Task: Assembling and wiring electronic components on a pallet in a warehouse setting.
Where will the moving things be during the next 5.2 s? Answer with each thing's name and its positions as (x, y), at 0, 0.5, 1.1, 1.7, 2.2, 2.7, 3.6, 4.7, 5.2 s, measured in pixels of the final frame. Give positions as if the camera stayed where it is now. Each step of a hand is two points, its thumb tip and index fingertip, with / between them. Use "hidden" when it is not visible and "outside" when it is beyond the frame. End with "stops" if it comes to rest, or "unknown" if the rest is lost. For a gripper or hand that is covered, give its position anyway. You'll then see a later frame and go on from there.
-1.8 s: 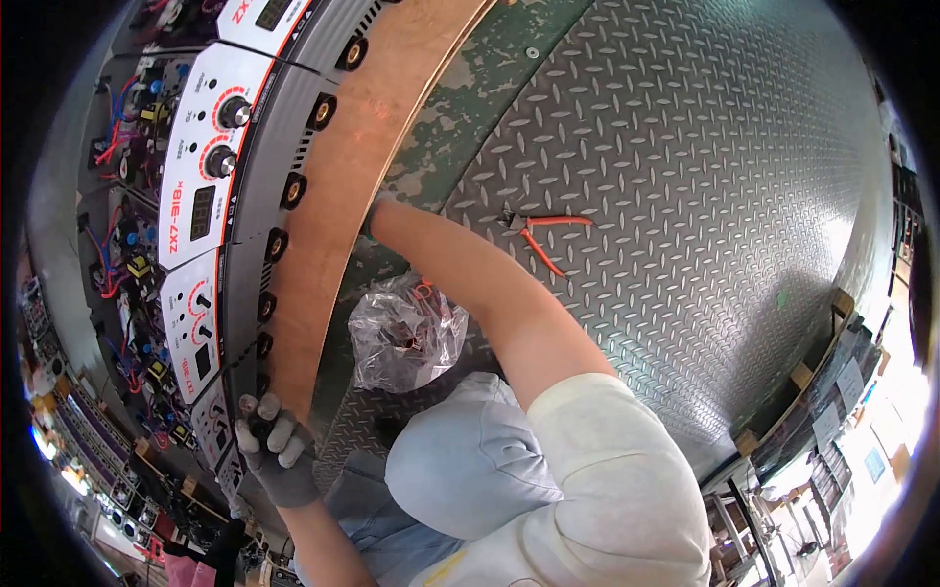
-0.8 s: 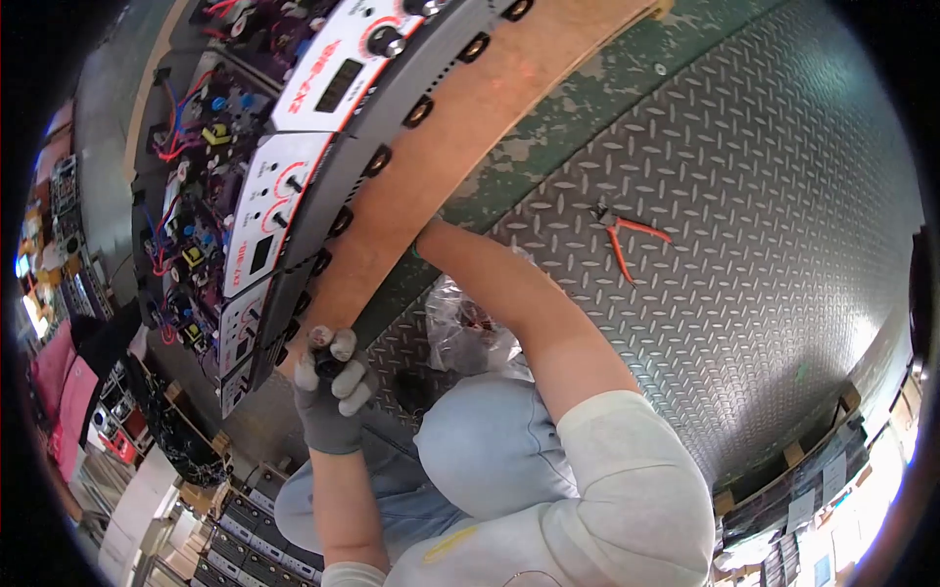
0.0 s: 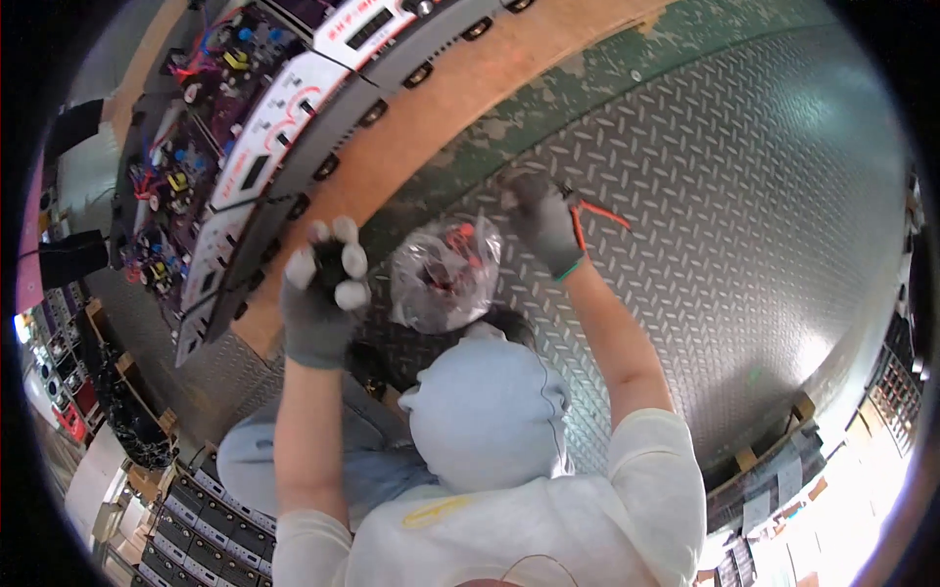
orange-handled cutting pliers: (583, 214) (582, 213) (427, 154) (94, 168) outside hidden outside outside outside
bunch of black knobs: (329, 261) (270, 292) (262, 343) (174, 346) (262, 130) (319, 62) (469, 64) (493, 64) (496, 46)
left hand: (293, 257)/(316, 223) (234, 257)/(275, 264) (222, 307)/(259, 303) (117, 301)/(166, 328) (251, 7)/(297, 67) outside/(341, 14) (413, 47)/(443, 21) (440, 28)/(475, 17) (450, 6)/outside
right hand: (506, 212)/(503, 188) (577, 237)/(610, 197) (525, 176)/(463, 102) (98, 147)/(129, 117) outside unknown

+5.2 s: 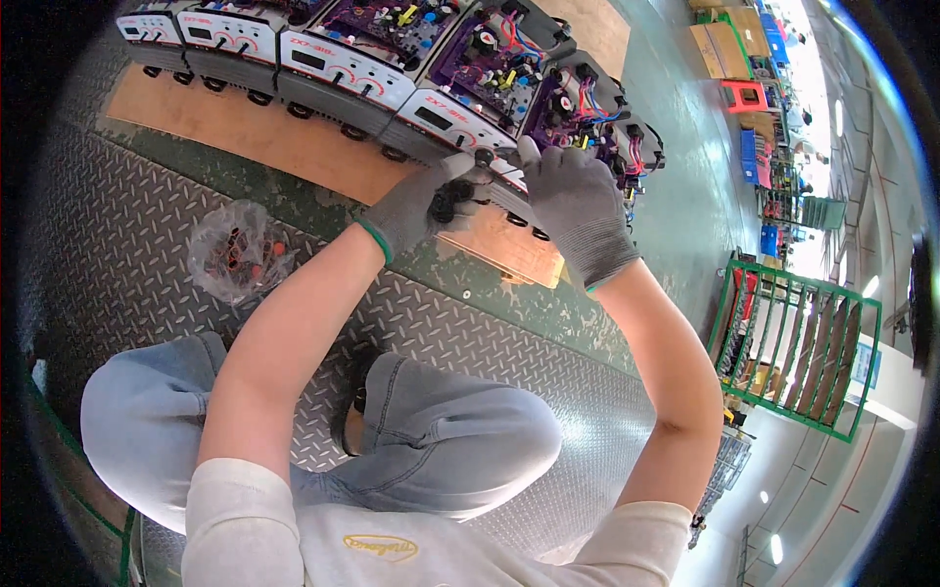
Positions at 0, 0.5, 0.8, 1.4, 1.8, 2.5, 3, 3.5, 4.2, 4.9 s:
orange-handled cutting pliers: (513, 158) (512, 155) (554, 180) (568, 208) (562, 207) (580, 219) (571, 219) (531, 276) (434, 248) (385, 200)
bunch of black knobs: (449, 201) (452, 195) (444, 220) (513, 233) (518, 234) (524, 242) (526, 252) (473, 268) (178, 209) (333, 208)
left hand: (470, 162)/(483, 181) (480, 152)/(485, 168) (466, 186)/(481, 201) (536, 201)/(535, 221) (548, 210)/(541, 226) (550, 226)/(550, 231) (553, 225)/(552, 239) (487, 237)/(495, 258) (185, 135)/(227, 170) (352, 158)/(386, 173)
right hand: (541, 177)/(533, 145) (541, 171)/(536, 146) (572, 197)/(558, 147) (588, 225)/(590, 204) (581, 225)/(589, 211) (597, 237)/(601, 230) (599, 235)/(602, 228) (515, 287)/(525, 255) (417, 264)/(409, 232) (360, 232)/(376, 178)

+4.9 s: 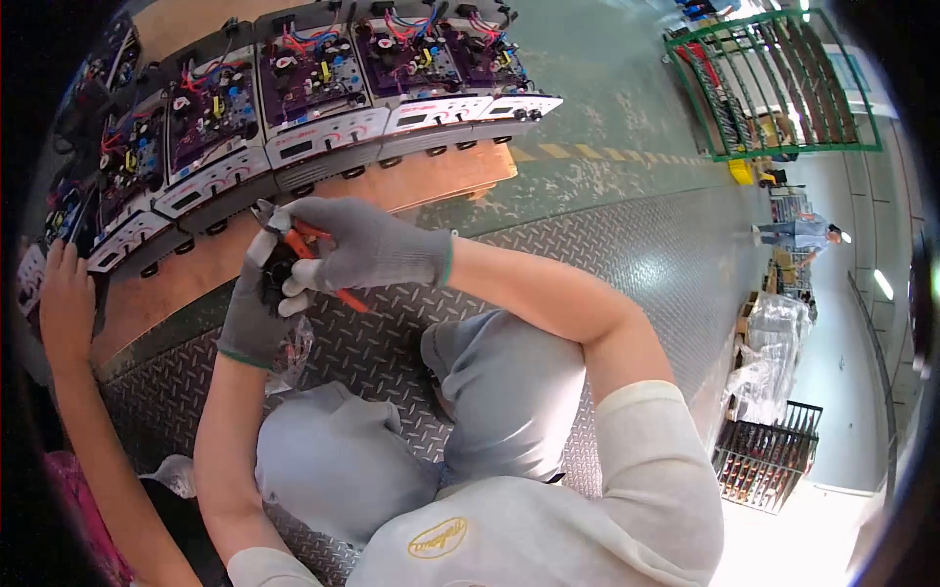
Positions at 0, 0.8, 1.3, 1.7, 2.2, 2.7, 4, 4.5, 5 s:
orange-handled cutting pliers: (298, 241) (282, 264) (283, 246) (271, 244) (281, 207) (285, 236) (545, 201) (532, 115) (526, 111)
bunch of black knobs: (278, 274) (259, 280) (253, 277) (245, 281) (228, 288) (246, 280) (490, 185) (506, 159) (504, 151)
left hand: (258, 235)/(290, 220) (225, 253)/(260, 238) (217, 248)/(264, 226) (210, 249)/(255, 227) (206, 258)/(230, 249) (224, 246)/(251, 236) (488, 152)/(492, 161) (508, 125)/(511, 134) (505, 119)/(510, 131)
right hand: (300, 275)/(282, 233) (283, 284)/(258, 248) (271, 271)/(251, 240) (257, 262)/(242, 240) (278, 185)/(255, 205) (278, 229)/(265, 250) (551, 219)/(541, 190) (558, 127)/(547, 111) (549, 120)/(541, 108)

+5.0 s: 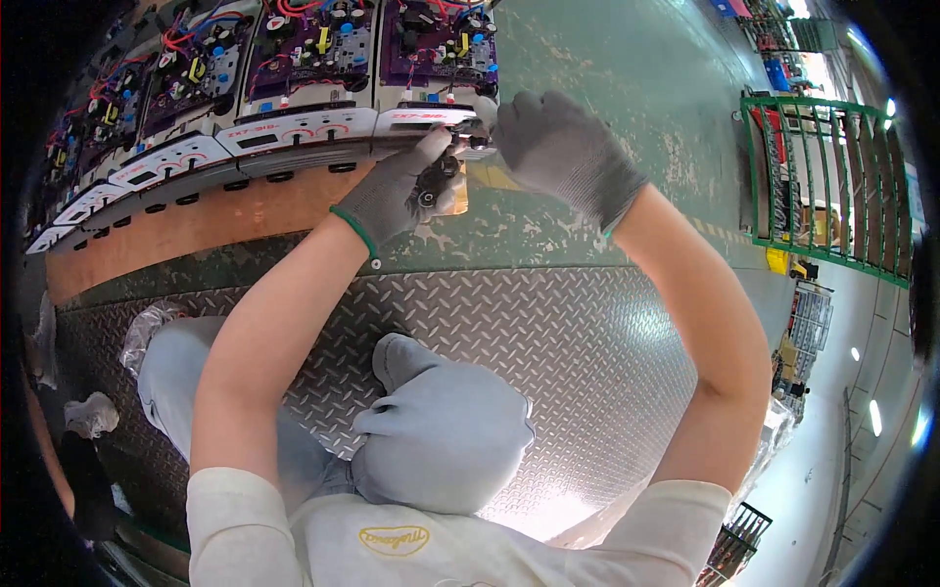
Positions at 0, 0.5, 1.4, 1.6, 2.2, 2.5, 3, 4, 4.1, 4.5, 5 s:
orange-handled cutting pliers: (479, 129) (480, 126) (508, 133) (491, 126) (498, 127) (504, 129) (520, 144) (539, 160) (537, 147) (508, 128) (516, 135)
bunch of black knobs: (433, 183) (432, 183) (468, 182) (448, 179) (451, 178) (452, 194) (438, 232) (432, 216) (440, 206) (456, 183) (459, 192)
left hand: (444, 136)/(455, 154) (448, 139)/(458, 155) (467, 138)/(474, 159) (456, 133)/(467, 153) (458, 134)/(475, 151) (470, 145)/(482, 162) (460, 194)/(476, 206) (448, 175)/(468, 181) (457, 162)/(474, 169) (474, 139)/(489, 153) (477, 152)/(492, 167)
right hand: (513, 148)/(506, 127) (501, 132)/(489, 104) (524, 133)/(511, 105) (521, 117)/(478, 77) (529, 117)/(519, 102) (528, 115)/(526, 104) (539, 165)/(541, 141) (556, 172)/(556, 142) (562, 155)/(560, 128) (544, 136)/(539, 120) (543, 130)/(536, 119)

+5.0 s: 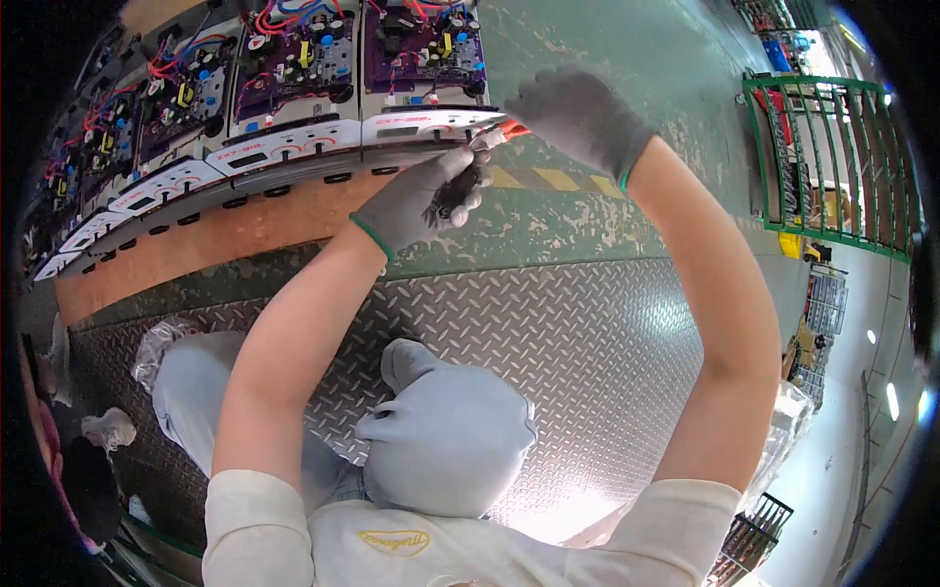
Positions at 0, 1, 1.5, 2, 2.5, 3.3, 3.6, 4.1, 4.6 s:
orange-handled cutting pliers: (508, 131) (413, 292) (298, 283) (152, 328) (158, 328) (148, 303) (145, 266) (136, 274) (136, 274)
bunch of black knobs: (452, 194) (297, 260) (105, 365) (120, 431) (89, 401) hidden hidden hidden hidden
left hand: (468, 151)/(485, 165) (288, 210)/(332, 204) (82, 341)/(93, 310) (100, 415)/(101, 392) (73, 383)/(75, 357) unknown
right hand: (535, 124)/(528, 113) (417, 306)/(418, 277) (331, 297)/(311, 257) (176, 330)/(178, 307) (188, 326)/(180, 303) (170, 298)/(174, 280) (176, 269)/(164, 244) (219, 311)/(203, 285) (535, 375)/(535, 334)

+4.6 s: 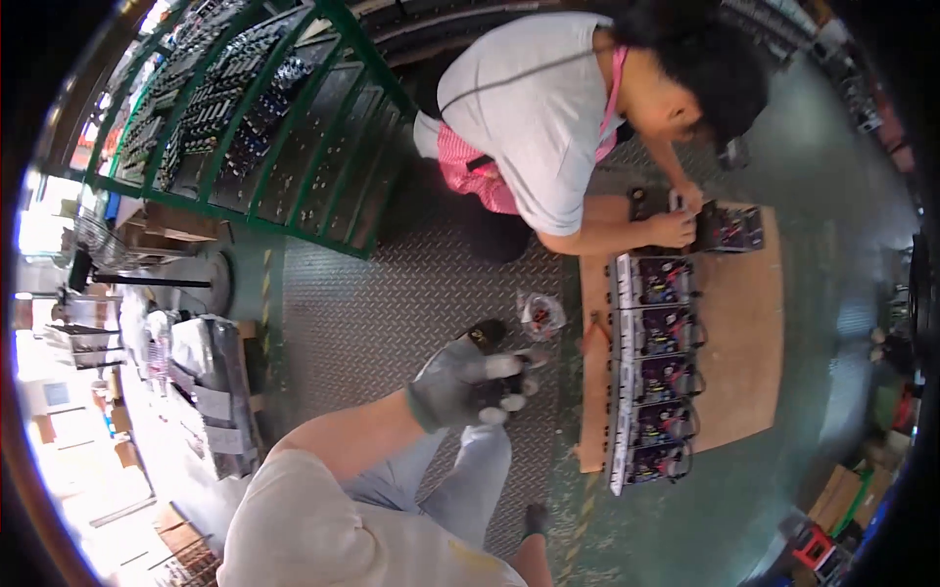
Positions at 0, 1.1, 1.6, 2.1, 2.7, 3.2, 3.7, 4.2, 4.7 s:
bunch of black knobs: (499, 387) outside outside (826, 547) hidden hidden hidden hidden hidden
left hand: (510, 365)/(534, 359) outside outside (839, 533)/(842, 528) unknown
right hand: (529, 503)/(540, 501) (469, 582)/(471, 580) outside outside (877, 454)/(873, 454) (860, 421)/(862, 417) (887, 259)/(886, 258) (859, 151)/(857, 152) (835, 113)/(830, 109)

